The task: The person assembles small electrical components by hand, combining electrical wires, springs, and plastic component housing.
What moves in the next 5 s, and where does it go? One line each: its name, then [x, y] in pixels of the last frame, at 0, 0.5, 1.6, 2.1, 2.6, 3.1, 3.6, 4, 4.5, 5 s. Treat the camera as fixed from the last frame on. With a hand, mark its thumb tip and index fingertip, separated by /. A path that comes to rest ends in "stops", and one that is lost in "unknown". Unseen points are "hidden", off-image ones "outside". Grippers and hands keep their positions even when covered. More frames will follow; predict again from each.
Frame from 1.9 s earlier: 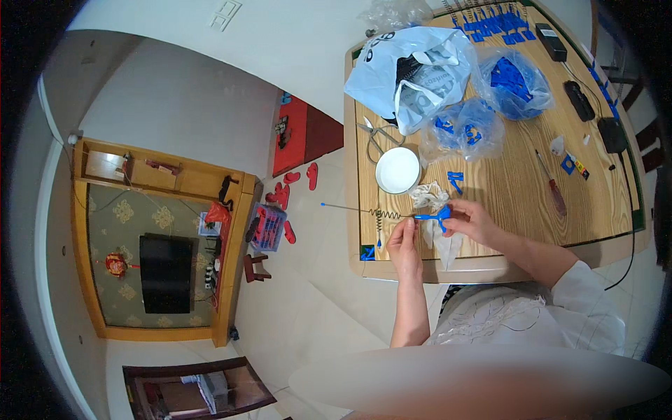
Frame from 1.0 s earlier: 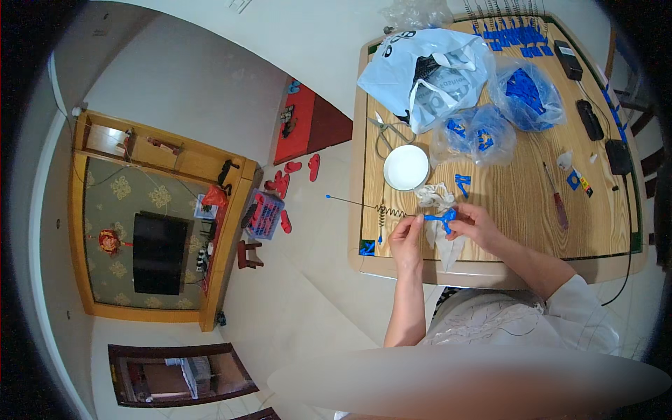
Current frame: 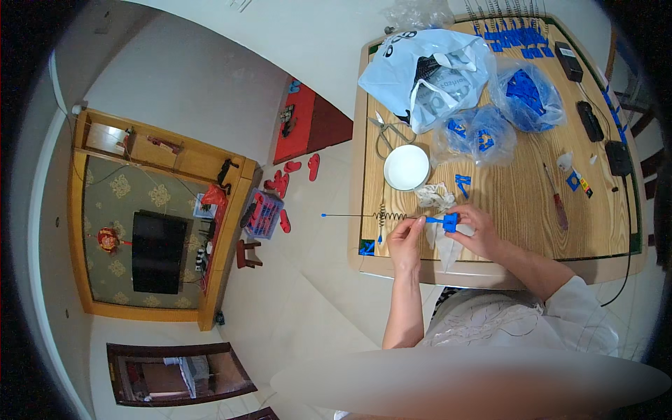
coiled wire antenna with blue clip: [403, 216] [404, 220] [399, 228] [404, 230] [404, 231] [404, 229] [401, 226] [408, 204] [420, 175] [420, 163]
left hand: [422, 220]/[420, 219] [421, 222]/[419, 220] [417, 228]/[415, 222] [422, 230]/[421, 224] [421, 230]/[419, 224] [419, 229]/[418, 224] [418, 226]/[417, 222] [426, 213]/[421, 211] [433, 188]/[427, 192] [433, 180]/[434, 186]

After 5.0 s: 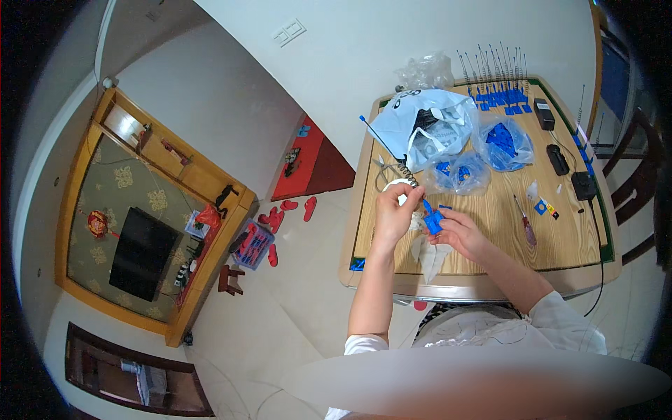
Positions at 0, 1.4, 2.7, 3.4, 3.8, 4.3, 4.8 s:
coiled wire antenna with blue clip: [411, 178] [407, 181] [423, 175] [439, 178] [428, 177] [418, 187] [418, 187]
small white glue bottle: [532, 190] [532, 190] [532, 190] [533, 184] [477, 191] [446, 201] [444, 202]
left hand: [420, 190]/[420, 196] [422, 199]/[420, 201] [434, 193]/[427, 194] [448, 193]/[437, 193] [437, 194]/[427, 197] [425, 202]/[414, 203] [424, 202]/[414, 202]
right hand: [443, 221]/[429, 215] [439, 223]/[436, 210] [452, 219]/[448, 206] [531, 191]/[536, 179] [489, 197]/[484, 182] [466, 204]/[453, 190] [465, 205]/[450, 192]

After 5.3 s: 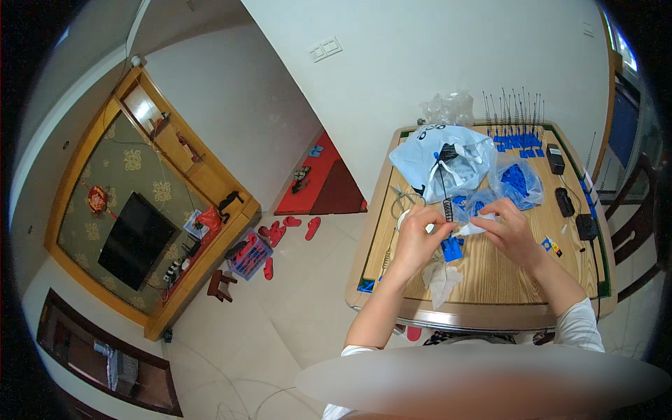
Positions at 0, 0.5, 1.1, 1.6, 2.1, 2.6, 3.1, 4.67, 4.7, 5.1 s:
coiled wire antenna with blue clip: [448, 212] [448, 213] [450, 210] [448, 210] [448, 209] [444, 208] [438, 203] [430, 188] stops
small white glue bottle: [471, 228] [473, 227] [472, 229] [472, 230] [472, 229] [524, 204] [540, 225] stops
left hand: [453, 227]/[443, 228] [454, 228]/[444, 228] [453, 225]/[442, 228] [451, 224]/[441, 228] [451, 223]/[440, 227] [448, 222]/[439, 225] [447, 219]/[439, 222] [445, 210]/[440, 216] stops
right hand: [488, 233]/[478, 220] [489, 232]/[480, 219] [488, 235]/[478, 222] [487, 237]/[478, 223] [488, 236]/[479, 223] [519, 211]/[522, 199] [540, 233]/[544, 219] [474, 225]/[454, 225] stops

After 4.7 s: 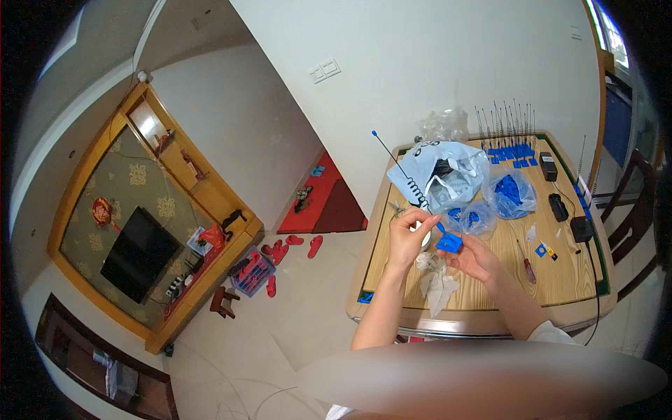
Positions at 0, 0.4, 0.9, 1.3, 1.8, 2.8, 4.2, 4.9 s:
right hand: [465, 232]/[446, 234] [464, 232]/[446, 234] [464, 232]/[446, 234] [462, 233]/[443, 234] [453, 240]/[444, 232] [451, 244]/[449, 231] [459, 233]/[446, 236] [460, 234]/[448, 236]

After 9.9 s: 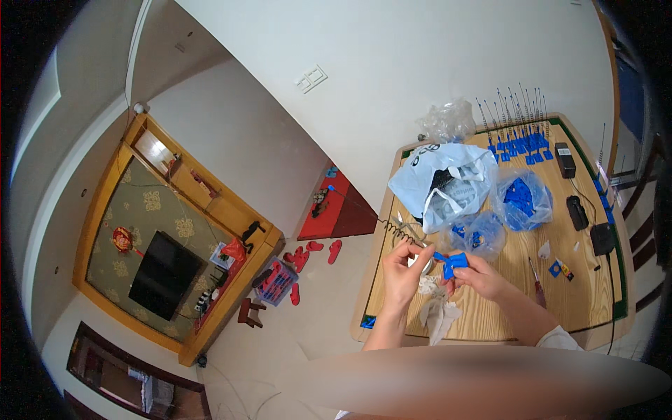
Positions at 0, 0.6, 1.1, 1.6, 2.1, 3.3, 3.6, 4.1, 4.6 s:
coiled wire antenna with blue clip: [404, 236] [415, 221] stops
left hand: [432, 248]/[427, 257] [445, 237]/[441, 244] stops
right hand: [456, 271]/[445, 266] [468, 257]/[457, 252] [466, 260]/[454, 253] stops

